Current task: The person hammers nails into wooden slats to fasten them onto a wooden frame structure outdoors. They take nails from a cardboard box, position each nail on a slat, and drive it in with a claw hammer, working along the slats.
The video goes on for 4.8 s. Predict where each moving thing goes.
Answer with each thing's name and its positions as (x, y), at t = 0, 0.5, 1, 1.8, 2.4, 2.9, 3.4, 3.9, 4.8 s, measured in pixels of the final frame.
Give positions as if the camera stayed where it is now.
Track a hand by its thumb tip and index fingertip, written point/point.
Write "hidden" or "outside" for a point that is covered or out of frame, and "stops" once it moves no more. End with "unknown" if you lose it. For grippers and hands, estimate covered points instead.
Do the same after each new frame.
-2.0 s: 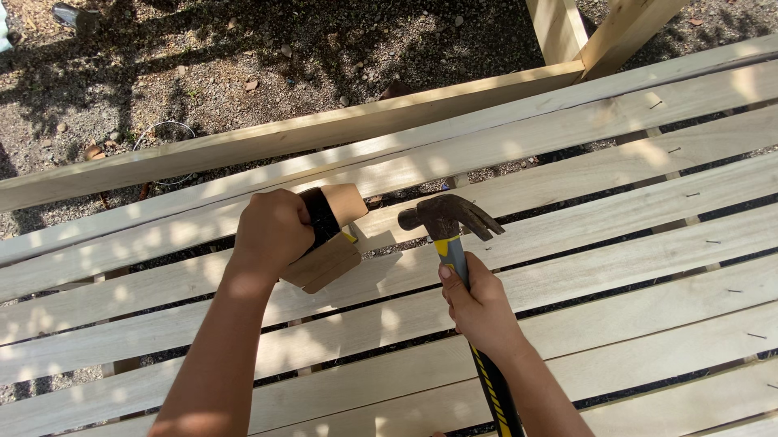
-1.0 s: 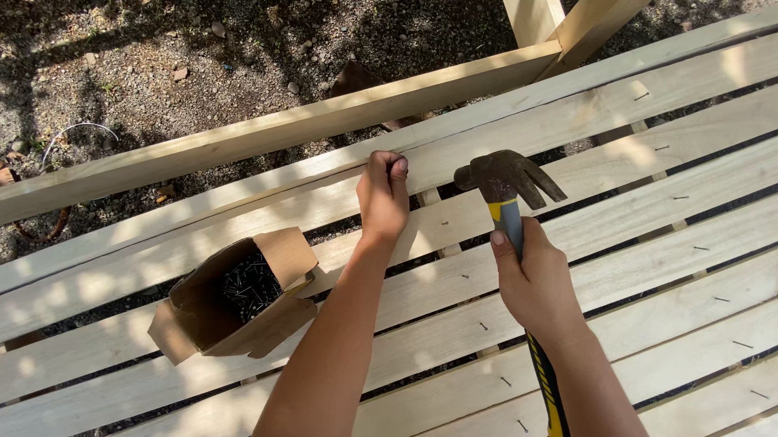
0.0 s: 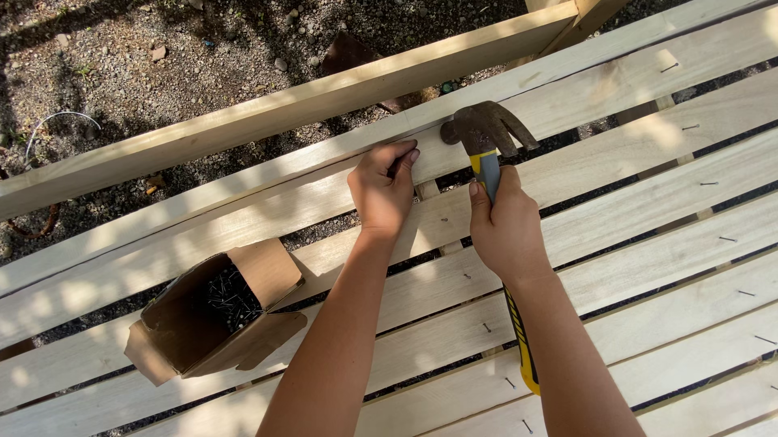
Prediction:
claw hammer with yellow and black handle: (491, 182) (486, 181) (494, 178) (488, 200) (503, 198) (443, 240) (380, 271) (325, 209) (486, 198)
left hand: (413, 153)/(411, 143) (413, 156)/(414, 150) (422, 159)/(398, 129) (397, 169)/(389, 150) (395, 158)/(389, 145) (317, 296)/(317, 283) (286, 243)/(291, 240) (279, 239)/(283, 237) outside
right hand: (475, 186)/(488, 194) (470, 185)/(483, 194) (478, 186)/(491, 194) (465, 199)/(485, 195) (483, 202)/(494, 216) (415, 254)/(422, 236) (353, 299)/(360, 276) (282, 241)/(322, 220) (433, 224)/(480, 221)

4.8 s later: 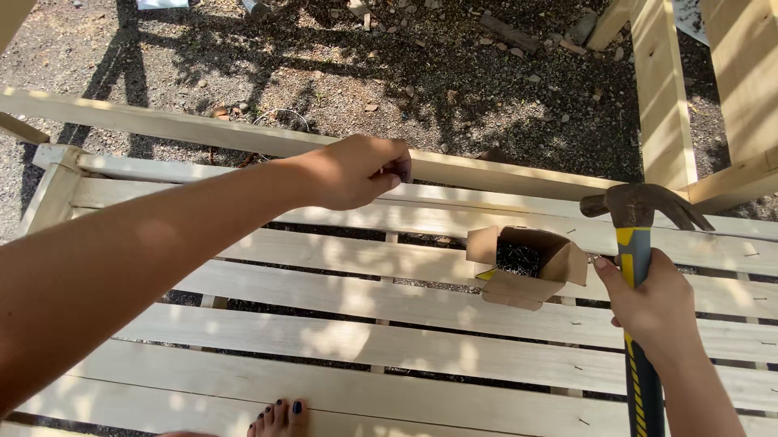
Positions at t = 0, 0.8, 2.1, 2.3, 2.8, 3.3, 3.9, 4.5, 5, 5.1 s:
claw hammer with yellow and black handle: (633, 261) (427, 285) (426, 274) (427, 274) (416, 269) (339, 285) (342, 290) (366, 240) (416, 219) (418, 236)
small bunch of steel nails: (396, 172) hidden (357, 214) (328, 217) (174, 206) (154, 201) hidden hidden hidden hidden
long pale wooden slat: (389, 260) (389, 260) (389, 260) (389, 260) (389, 260) (389, 260) (389, 260) (239, 217) (267, 238) (274, 238)
left hand: (392, 182)/(395, 177) (359, 233)/(360, 227) (360, 217)/(361, 212) (330, 217)/(330, 216) (182, 201)/(182, 201) (157, 199)/(159, 200) (130, 193)/(134, 199) (193, 229)/(193, 221) stops
right hand: (597, 263)/(619, 277) (412, 286)/(423, 290) (407, 272)/(417, 282) (407, 273)/(417, 282) (394, 270)/(402, 281) (323, 289)/(332, 286) (325, 293)/(334, 291) (348, 240)/(368, 228) (401, 225)/(413, 207) (350, 237)/(357, 215)

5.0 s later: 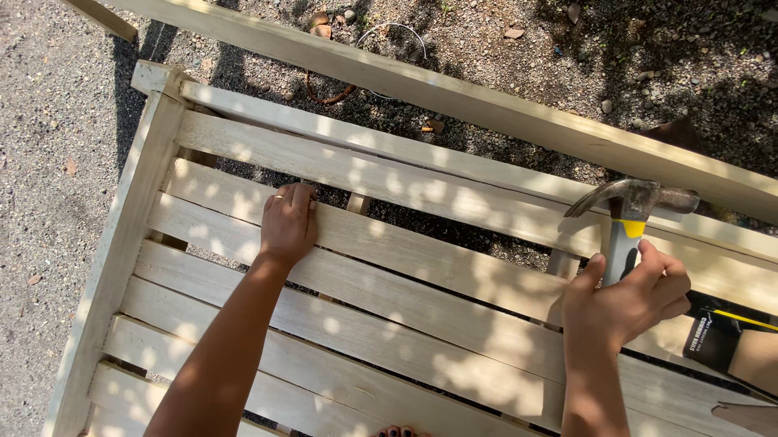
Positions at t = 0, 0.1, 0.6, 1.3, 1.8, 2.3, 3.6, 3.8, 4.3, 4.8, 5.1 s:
claw hammer with yellow and black handle: (621, 255) (620, 283) (620, 283) (620, 283) (620, 283) (620, 283) (620, 283) (620, 283) (620, 283) (648, 270) (610, 253)
small bunch of steel nails: hidden hidden (247, 167) (204, 163) (236, 158) (253, 263) hidden hidden hidden hidden hidden
long pale wooden slat: (419, 257) (423, 255) (393, 242) (393, 242) (393, 242) (474, 274) (486, 293) (477, 291) (469, 286) (381, 253) (344, 238)
long pale wooden slat: (425, 191) (425, 191) (425, 191) (401, 176) (412, 178) (288, 155) stops
left hand: (311, 201)/(312, 196) (309, 202)/(311, 198) (249, 163)/(251, 163) (208, 159)/(210, 150) (245, 154)/(243, 154) (256, 263)/(255, 258) (289, 191)/(287, 185) (290, 189)/(286, 184) (288, 189)/(288, 186) (265, 179)/(265, 174) (232, 177)/(233, 173)
right hand: (597, 260)/(638, 248) (518, 262)/(539, 238) (426, 217)/(445, 188) (400, 204)/(441, 135) (402, 204)/(437, 151) (387, 246)/(412, 240) (389, 259)/(413, 248) (390, 255)/(413, 247) (390, 252)/(411, 239) (609, 291)/(659, 306) (580, 268)/(604, 285)

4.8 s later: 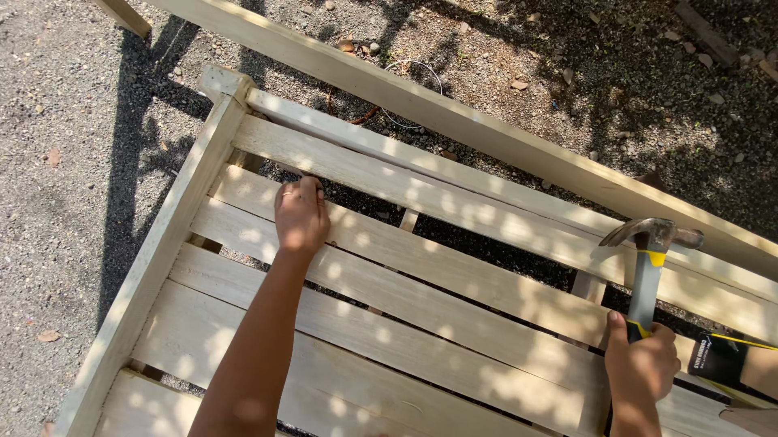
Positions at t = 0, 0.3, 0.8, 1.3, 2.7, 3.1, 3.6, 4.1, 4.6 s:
claw hammer with yellow and black handle: (643, 301) (619, 284) (364, 209) (363, 212) (360, 230) (383, 213) (415, 223) (369, 218) (365, 210)
small bunch of steel nails: hidden hidden hidden hidden (239, 146) (239, 152) (240, 161) (242, 169) (239, 152)
long pale wooden slat: (450, 269) (418, 253) (341, 228) (323, 220) (324, 207) (324, 207) (390, 241) (576, 327) (576, 327)
left hand: (320, 193)/(319, 188) (286, 188)/(284, 184) (261, 184)/(260, 172) (255, 177)/(256, 169) (243, 140)/(245, 143) (242, 137)/(246, 134) (292, 184)/(290, 175) (244, 163)/(248, 162) (241, 151)/(247, 148)
right hand: (611, 318)/(651, 333) (595, 296)/(612, 311) (357, 221)/(384, 213) (357, 219)/(385, 215) (358, 235)/(383, 224) (375, 220)/(402, 218) (412, 232)/(439, 230) (364, 226)/(392, 223) (360, 219)/(387, 216)

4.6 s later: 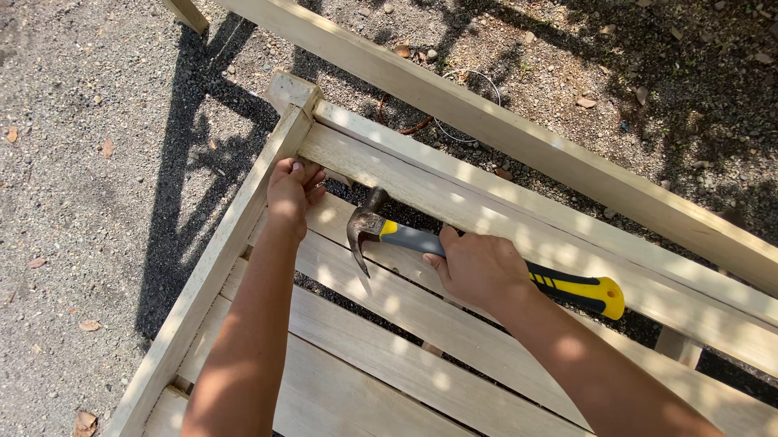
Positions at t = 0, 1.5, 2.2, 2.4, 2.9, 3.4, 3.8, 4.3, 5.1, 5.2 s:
claw hammer with yellow and black handle: (435, 245) outside stops
small bunch of steel nails: (295, 165) outside outside outside outside outside outside outside (644, 365) (651, 357)
long pale wooden slat: (474, 211) (474, 211) (474, 211) (474, 211) (474, 211) (474, 211) (474, 211) (474, 211) (474, 211) (688, 315)
left hand: (297, 163)/(304, 161) outside outside outside outside outside outside outside (654, 362)/(648, 355) (660, 354)/(655, 344)
right hand: (428, 254)/(456, 252) outside outside outside outside outside outside outside (698, 363)/(758, 319) (695, 351)/(764, 299)

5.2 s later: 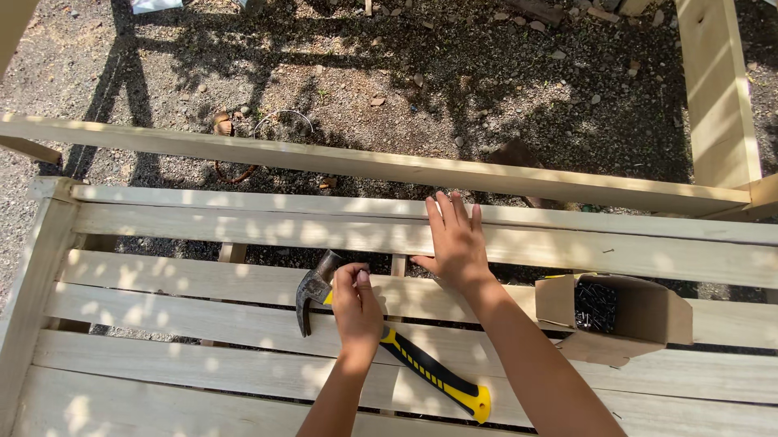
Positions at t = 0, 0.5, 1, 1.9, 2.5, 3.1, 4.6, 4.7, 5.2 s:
claw hammer with yellow and black handle: (387, 336) (387, 336) (387, 336) (414, 315) (453, 306) (459, 314) (440, 346) stops
small bunch of steel nails: (359, 278) (377, 207) (371, 206) (328, 299) (383, 296) (414, 266) (383, 210) (387, 213) (406, 246)
long pale wooden slat: (407, 235) (421, 229) (411, 238) (214, 250) stops
left hand: (361, 273)/(363, 267) (379, 212)/(381, 204) (372, 207)/(376, 199) (332, 295)/(339, 293) (396, 292)/(393, 288) (421, 268)/(425, 261) (376, 201)/(382, 201) (384, 211)/(383, 205) (409, 249)/(409, 241)
right hand: (417, 261)/(433, 202) (410, 262)/(439, 201) (413, 263)/(440, 201) (425, 336)/(424, 310) (465, 332)/(470, 304) (462, 320)/(465, 285) (368, 235)/(382, 199) (370, 241)/(387, 202) (397, 277)/(414, 244)

